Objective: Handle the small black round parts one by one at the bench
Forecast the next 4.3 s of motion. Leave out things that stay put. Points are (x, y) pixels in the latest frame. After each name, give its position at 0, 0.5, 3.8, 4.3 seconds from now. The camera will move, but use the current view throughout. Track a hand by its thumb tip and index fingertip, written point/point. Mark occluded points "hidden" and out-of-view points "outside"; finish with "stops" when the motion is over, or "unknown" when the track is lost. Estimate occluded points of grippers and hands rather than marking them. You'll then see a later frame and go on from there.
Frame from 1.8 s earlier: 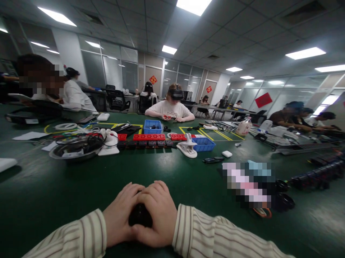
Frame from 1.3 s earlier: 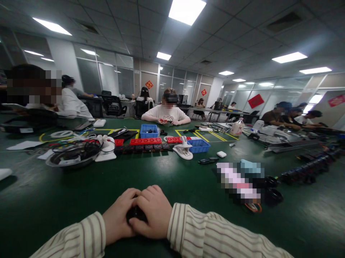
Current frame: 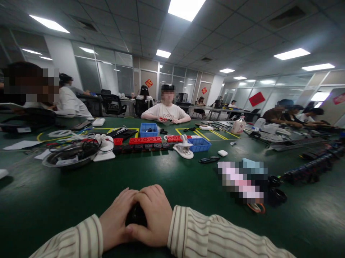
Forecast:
small black round part: (136, 216) (128, 219) hidden (136, 219)
left hand: (142, 231)/(145, 201) (137, 228)/(146, 209) (142, 222)/(144, 205) (139, 230)/(142, 215)
right hand: (125, 229)/(133, 205) (135, 232)/(131, 232) outside/(119, 225) (132, 235)/(137, 213)

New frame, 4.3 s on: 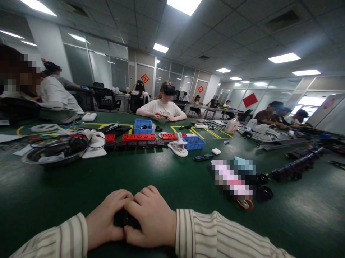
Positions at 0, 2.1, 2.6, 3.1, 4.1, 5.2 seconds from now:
small black round part: (126, 218) (130, 217) (133, 215) (129, 218) (131, 215) (126, 224)
left hand: (129, 229)/(133, 213) (133, 227)/(139, 207) (131, 232)/(139, 196) (132, 235)/(141, 201) (130, 241)/(139, 197) (130, 239)/(136, 186)
right hand: (122, 235)/(128, 212) (122, 237)/(120, 213) unknown

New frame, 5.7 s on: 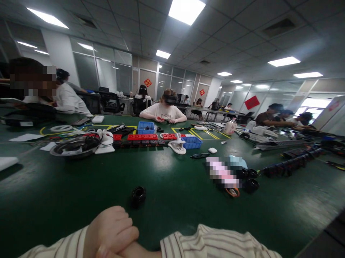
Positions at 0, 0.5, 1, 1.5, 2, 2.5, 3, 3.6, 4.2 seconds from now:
small black round part: (138, 196) (138, 196) (138, 196) (132, 197) (129, 204) (135, 201) (129, 204) (133, 199) (134, 195)
left hand: (136, 254)/(137, 245) (132, 234)/(148, 211) (125, 199)/(135, 181) (138, 212)/(139, 180) (130, 208)/(141, 192) (138, 218)/(142, 192) (133, 210)/(142, 192) (132, 205)/(138, 197) (137, 209)/(139, 187)

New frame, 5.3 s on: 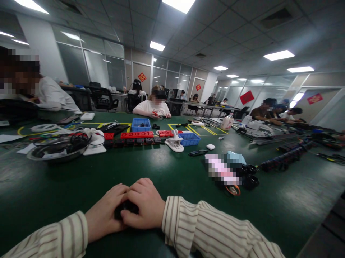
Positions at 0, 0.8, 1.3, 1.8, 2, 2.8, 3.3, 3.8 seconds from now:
left hand: (126, 217)/(135, 204) (130, 220)/(133, 201) (126, 219)/(134, 194) (124, 216)/(133, 202) (124, 215)/(135, 199) (125, 217)/(135, 205) (130, 225)/(138, 196) (129, 226)/(137, 194)
right hand: (120, 217)/(124, 204) (114, 221)/(131, 199) (119, 224)/(118, 205) (118, 219)/(125, 202) (125, 217)/(120, 209) (126, 217)/(120, 208) (120, 217)/(124, 194) (117, 215)/(132, 192)

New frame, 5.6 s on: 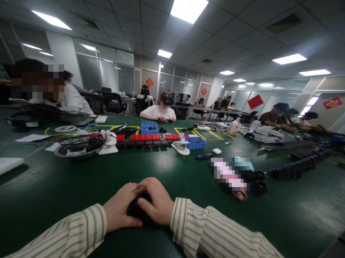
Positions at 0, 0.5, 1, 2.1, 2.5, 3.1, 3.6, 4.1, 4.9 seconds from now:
small black round part: (139, 206) (140, 205) (138, 203) (136, 208) (139, 207) (136, 209) (138, 207) (130, 212) (132, 213)
left hand: (139, 224)/(147, 189) (140, 221)/(147, 190) (139, 214)/(144, 198) (135, 213)/(144, 201) (140, 216)/(146, 192) (135, 213)/(141, 206) (141, 218)/(144, 199) (138, 219)/(146, 198) (136, 217)/(147, 201)
right hand: (138, 202)/(136, 189) (138, 201)/(137, 188) (130, 214)/(139, 197) (135, 212)/(134, 204) (131, 218)/(134, 198) (133, 216)/(135, 204) (127, 217)/(140, 198) (135, 225)/(129, 218) (136, 217)/(133, 213)

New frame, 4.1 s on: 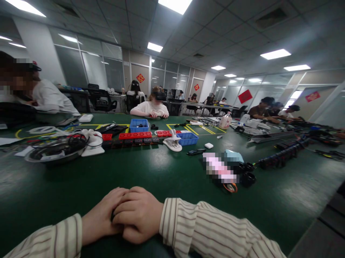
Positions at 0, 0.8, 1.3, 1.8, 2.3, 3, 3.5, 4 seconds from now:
small black round part: (115, 216) (117, 217) (125, 210) (115, 213) (124, 209) (125, 212) (122, 214) (125, 210)
left hand: (126, 222)/(135, 199) (123, 221)/(135, 203) (129, 227)/(133, 201) (122, 218)/(136, 192) (124, 217)/(131, 200) (125, 227)/(134, 193) (123, 220)/(133, 207) (126, 231)/(133, 193)
right hand: (119, 231)/(113, 224) (121, 222)/(117, 218) (112, 222)/(126, 201) (122, 219)/(114, 219) (114, 219)/(122, 201) (113, 226)/(118, 202) (120, 220)/(119, 211) (116, 215)/(122, 196)

